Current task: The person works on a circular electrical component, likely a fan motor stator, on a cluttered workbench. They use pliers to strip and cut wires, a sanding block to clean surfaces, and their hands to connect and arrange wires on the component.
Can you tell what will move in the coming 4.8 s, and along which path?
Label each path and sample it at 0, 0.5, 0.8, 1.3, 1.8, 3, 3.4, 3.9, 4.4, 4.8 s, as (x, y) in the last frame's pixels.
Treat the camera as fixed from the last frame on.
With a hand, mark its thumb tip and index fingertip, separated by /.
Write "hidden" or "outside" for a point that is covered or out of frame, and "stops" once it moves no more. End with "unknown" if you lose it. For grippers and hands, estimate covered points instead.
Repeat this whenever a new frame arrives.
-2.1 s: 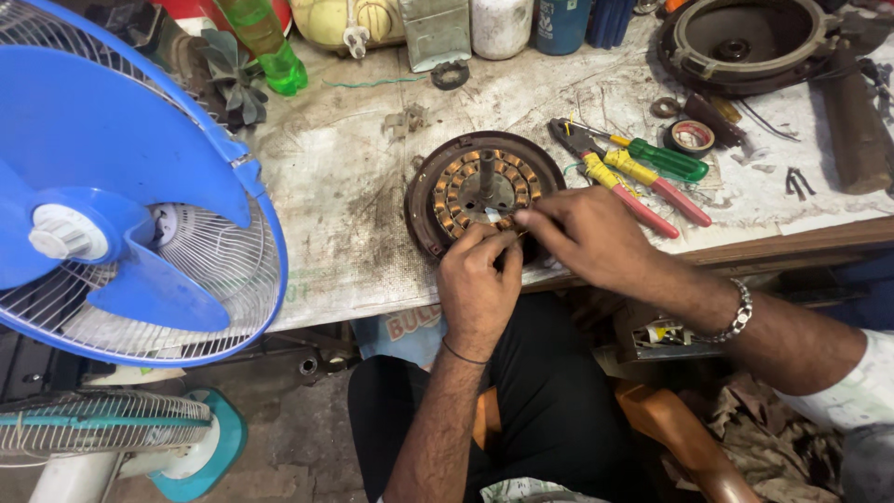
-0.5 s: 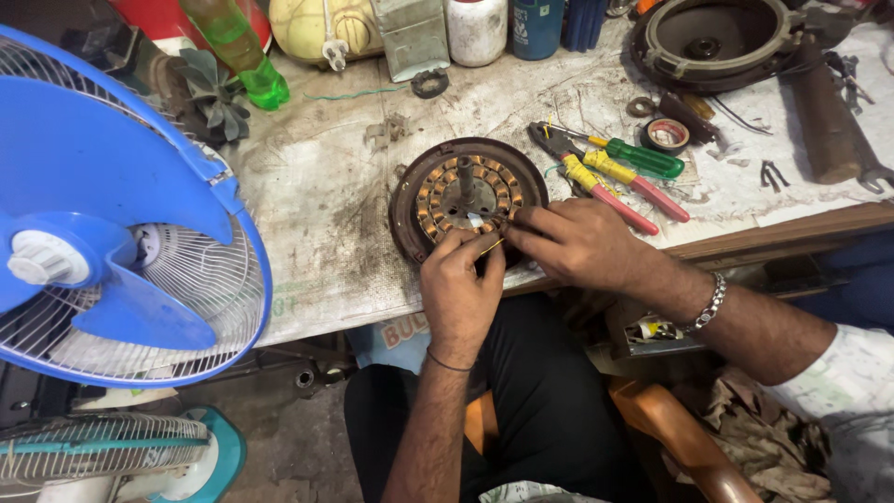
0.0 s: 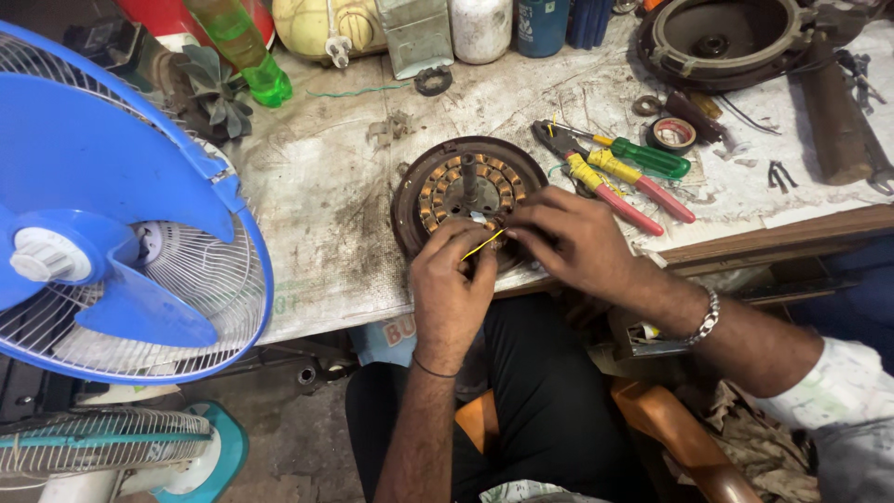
round fan motor stator with copper coils: (469, 198) (468, 199) (468, 199) (472, 206) (503, 206) (494, 209) stops
yellow wire: (483, 245) (473, 253) (478, 286) (563, 281) (575, 284) (553, 291) (553, 291) (554, 296) (530, 303) (523, 303)
left hand: (488, 247)/(488, 230) (487, 247)/(483, 234) (438, 235)/(427, 221) (399, 244)/(365, 214) (463, 274)/(411, 241) (421, 246)/(405, 215) (440, 256)/(424, 238) (428, 242)/(440, 234) (430, 243)/(437, 235) (427, 239)/(432, 233)
right hand: (515, 238)/(512, 218) (502, 244)/(503, 228) (501, 245)/(503, 229) (515, 261)/(523, 223) (567, 266)/(578, 228) (544, 281)/(565, 238) (543, 282)/(565, 241) (540, 283)/(551, 258) (521, 292)/(535, 279) (517, 291)/(526, 278)

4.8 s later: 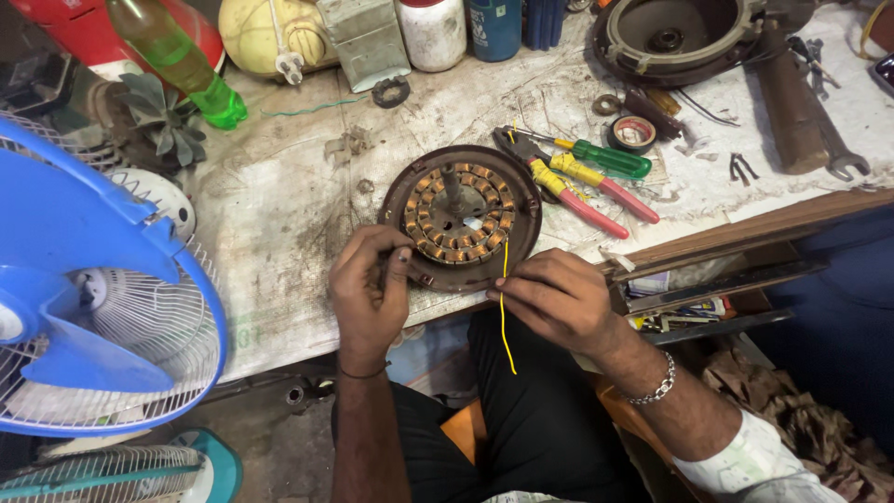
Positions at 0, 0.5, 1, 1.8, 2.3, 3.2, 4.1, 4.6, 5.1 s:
yellow wire: (503, 306) (510, 307) (545, 305) (523, 242) (493, 228) (539, 229) (539, 233) (538, 238) (521, 233)
short black wire sleeve: (732, 168) (732, 168) (732, 168) (731, 158) (741, 162) (547, 223) (543, 226) (545, 235) (546, 227)
left hand: (401, 249)/(406, 241) (369, 243)/(369, 236) (371, 250)/(360, 226) (516, 232)/(521, 206) (507, 226)/(502, 202) (529, 242)/(533, 217) (529, 244)/(532, 222) (532, 244)/(524, 222) (520, 245)/(500, 187)
right hand: (496, 294)/(504, 281) (505, 289)/(509, 277) (523, 277)/(536, 270) (752, 178)/(752, 169) (775, 163)/(761, 144) (563, 230)/(560, 209) (560, 237)/(550, 217) (556, 240)/(569, 192) (554, 230)/(583, 159)

